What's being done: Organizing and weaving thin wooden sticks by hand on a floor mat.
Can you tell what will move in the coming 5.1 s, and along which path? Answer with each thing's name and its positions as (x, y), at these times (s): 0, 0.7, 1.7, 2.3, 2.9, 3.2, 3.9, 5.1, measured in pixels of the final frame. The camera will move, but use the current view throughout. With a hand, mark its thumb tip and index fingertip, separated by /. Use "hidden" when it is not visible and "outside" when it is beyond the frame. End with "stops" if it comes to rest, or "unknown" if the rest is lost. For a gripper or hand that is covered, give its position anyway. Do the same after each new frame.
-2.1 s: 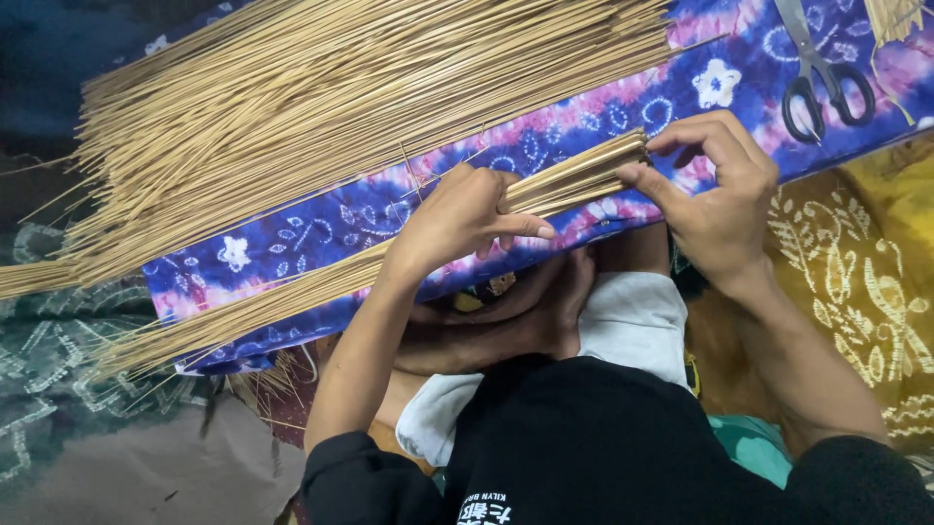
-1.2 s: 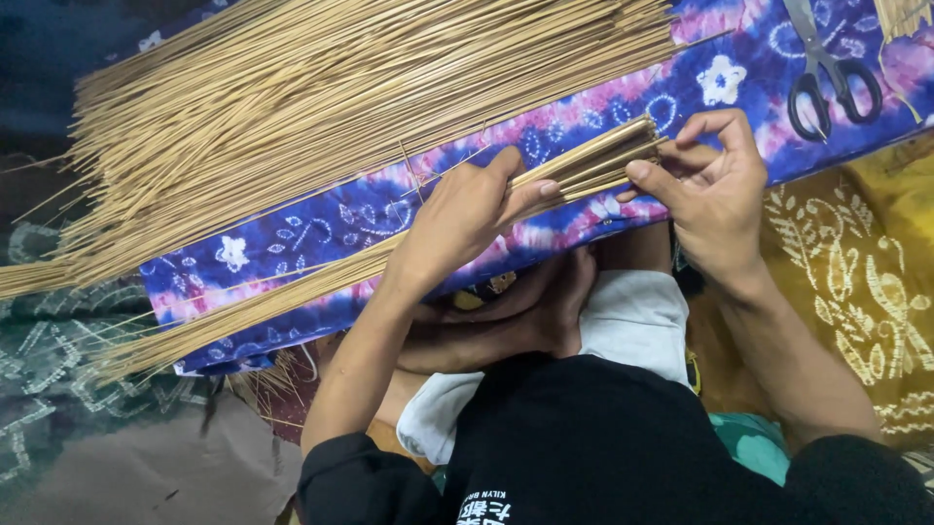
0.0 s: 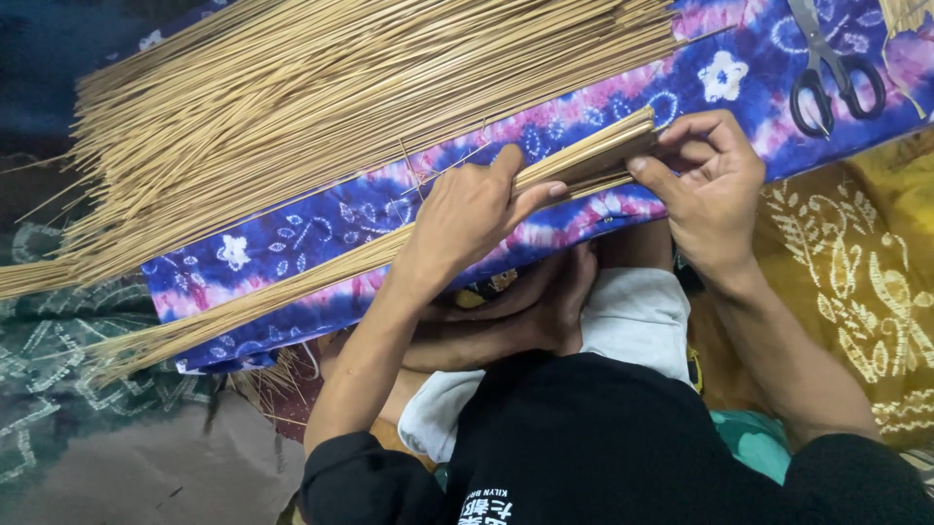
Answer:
left hand: (561, 189)/(510, 184) (550, 184)/(513, 172) (544, 186)/(508, 183) (550, 177)/(504, 175) (524, 216)/(510, 176) (518, 214)/(509, 177) (513, 218)/(497, 188) (524, 221)/(509, 185)
right hand: (636, 169)/(668, 137) (621, 160)/(622, 152) (621, 152)/(628, 137) (620, 159)/(656, 128) (616, 157)/(632, 145) (606, 158)/(624, 142) (622, 163)/(622, 97) (600, 170)/(603, 105)

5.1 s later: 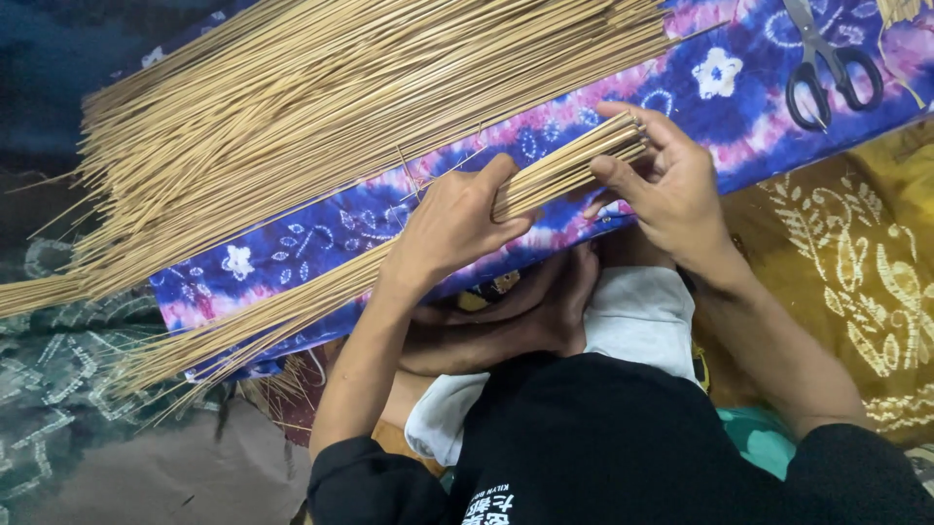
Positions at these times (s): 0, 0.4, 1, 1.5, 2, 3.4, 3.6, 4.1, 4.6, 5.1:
left hand: (521, 223)/(505, 188) (555, 207)/(526, 189) (535, 203)/(511, 188) (521, 174)/(507, 188) (525, 178)/(509, 187) (526, 175)/(516, 171) (536, 182)/(523, 173) (527, 173)/(518, 177) (526, 172)/(513, 180) (528, 172)/(518, 169)
right hand: (594, 170)/(596, 106) (569, 162)/(545, 153) (578, 161)/(570, 161) (579, 169)/(575, 163) (580, 169)/(579, 158) (580, 154)/(593, 147) (581, 152)/(594, 149) (579, 152)/(595, 150) (577, 150)/(589, 153) (570, 151)/(586, 148)

